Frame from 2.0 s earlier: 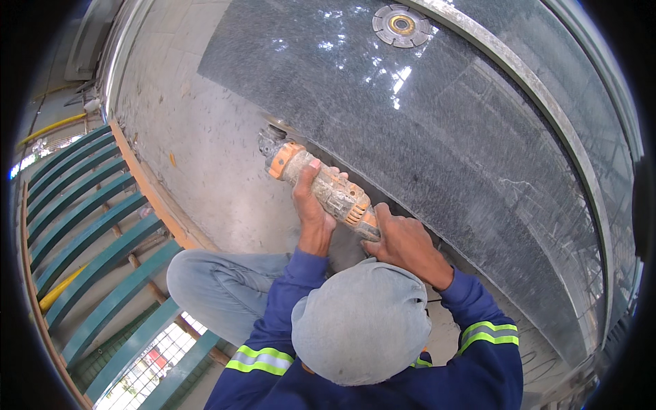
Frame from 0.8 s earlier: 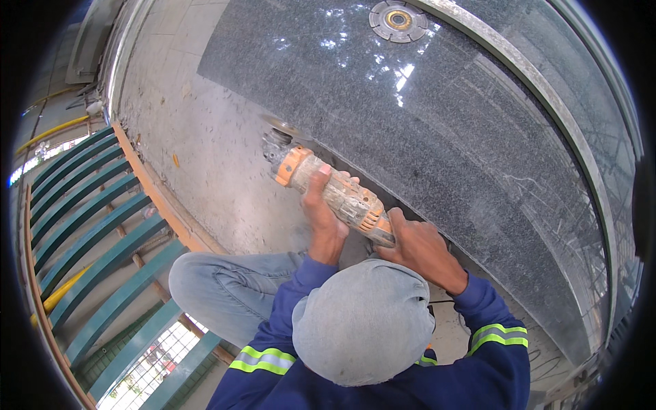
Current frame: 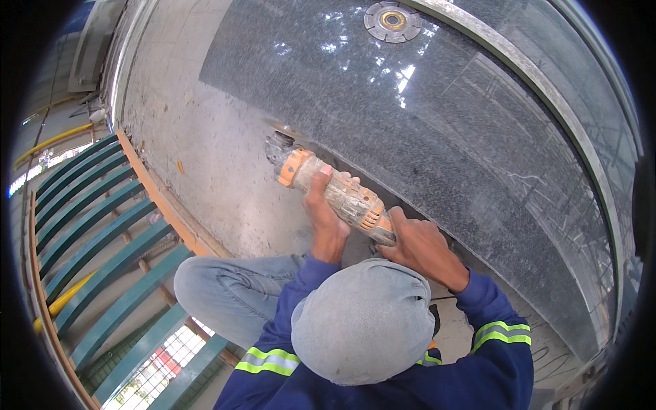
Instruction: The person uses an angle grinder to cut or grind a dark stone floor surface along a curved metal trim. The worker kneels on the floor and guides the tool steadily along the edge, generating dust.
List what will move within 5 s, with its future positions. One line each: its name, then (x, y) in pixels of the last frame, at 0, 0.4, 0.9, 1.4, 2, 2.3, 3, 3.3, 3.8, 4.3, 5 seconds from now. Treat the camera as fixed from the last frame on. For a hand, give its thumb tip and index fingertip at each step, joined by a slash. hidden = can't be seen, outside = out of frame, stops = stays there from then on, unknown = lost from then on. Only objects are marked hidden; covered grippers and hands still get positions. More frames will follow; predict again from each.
dusty orange angle grinder: (331, 189) (333, 190) (331, 185) (329, 185) (411, 188) (420, 200) (320, 142) (331, 139) (318, 178) (275, 182) (283, 137)
left hand: (324, 171)/(329, 168) (326, 172)/(330, 169) (326, 168)/(330, 166) (320, 166)/(322, 162) (398, 200)/(390, 170) (410, 219)/(393, 187) (305, 110)/(318, 101) (311, 118)/(304, 100) (310, 174)/(273, 144) (258, 161)/(264, 145) (280, 110)/(286, 106)
right hand: (384, 248)/(398, 227) (389, 247)/(402, 228) (383, 244)/(396, 222) (387, 235)/(399, 211) (435, 280)/(466, 240) (442, 292)/(474, 246) (372, 220)/(394, 183) (379, 213)/(398, 172) (376, 237)/(375, 194) (349, 236)/(358, 203) (331, 203)/(347, 170)

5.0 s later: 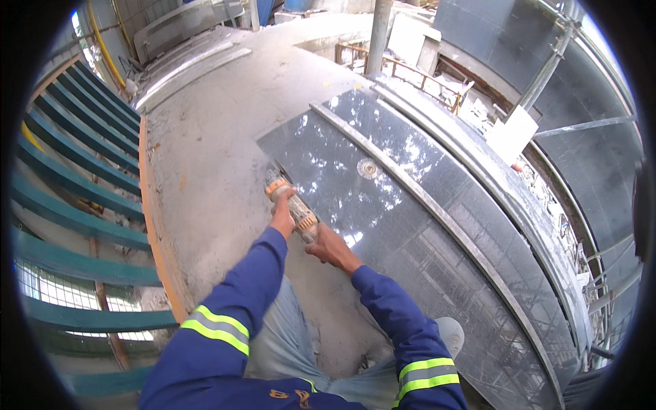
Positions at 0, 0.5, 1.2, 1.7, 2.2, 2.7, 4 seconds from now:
dusty orange angle grinder: (292, 205) (298, 197) (293, 227) (294, 223) (300, 222) (301, 225) (297, 221)
left hand: (296, 190)/(295, 193) (298, 181)/(294, 184) (294, 213)/(291, 216) (297, 210)/(295, 214) (300, 208)/(297, 213) (304, 213)/(302, 217) (297, 207)/(295, 210)
right hand: (309, 249)/(322, 236) (311, 245)/(325, 230) (310, 270)/(321, 259) (311, 263)/(322, 253) (314, 260)/(324, 250) (316, 265)/(328, 254) (309, 258)/(321, 249)

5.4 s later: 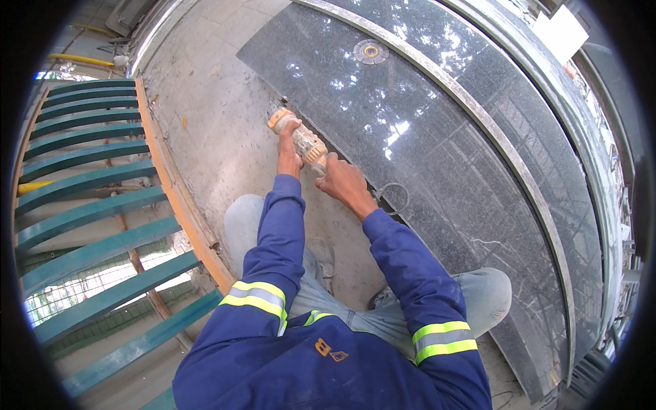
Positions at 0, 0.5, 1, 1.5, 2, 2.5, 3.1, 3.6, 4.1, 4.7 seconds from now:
dusty orange angle grinder: (298, 136) (300, 139) (293, 131) (295, 133) (297, 134) (284, 116) (285, 122) (296, 134) (302, 139) (299, 142)
left hand: (298, 121)/(300, 123) (299, 123)/(301, 126) (290, 115)/(293, 117) (295, 118)/(298, 120) (297, 120)/(298, 123) (282, 102)/(285, 105) (285, 108)/(288, 111) (294, 118)/(296, 121) (301, 123)/(303, 125) (297, 126)/(300, 128)
right hand: (320, 182)/(334, 166) (322, 184)/(337, 170) (313, 170)/(326, 155) (318, 175)/(331, 161) (320, 179)/(333, 164) (302, 154)/(316, 141) (306, 163)/(320, 149) (317, 175)/(330, 161) (325, 182)/(338, 168) (322, 187)/(335, 173)

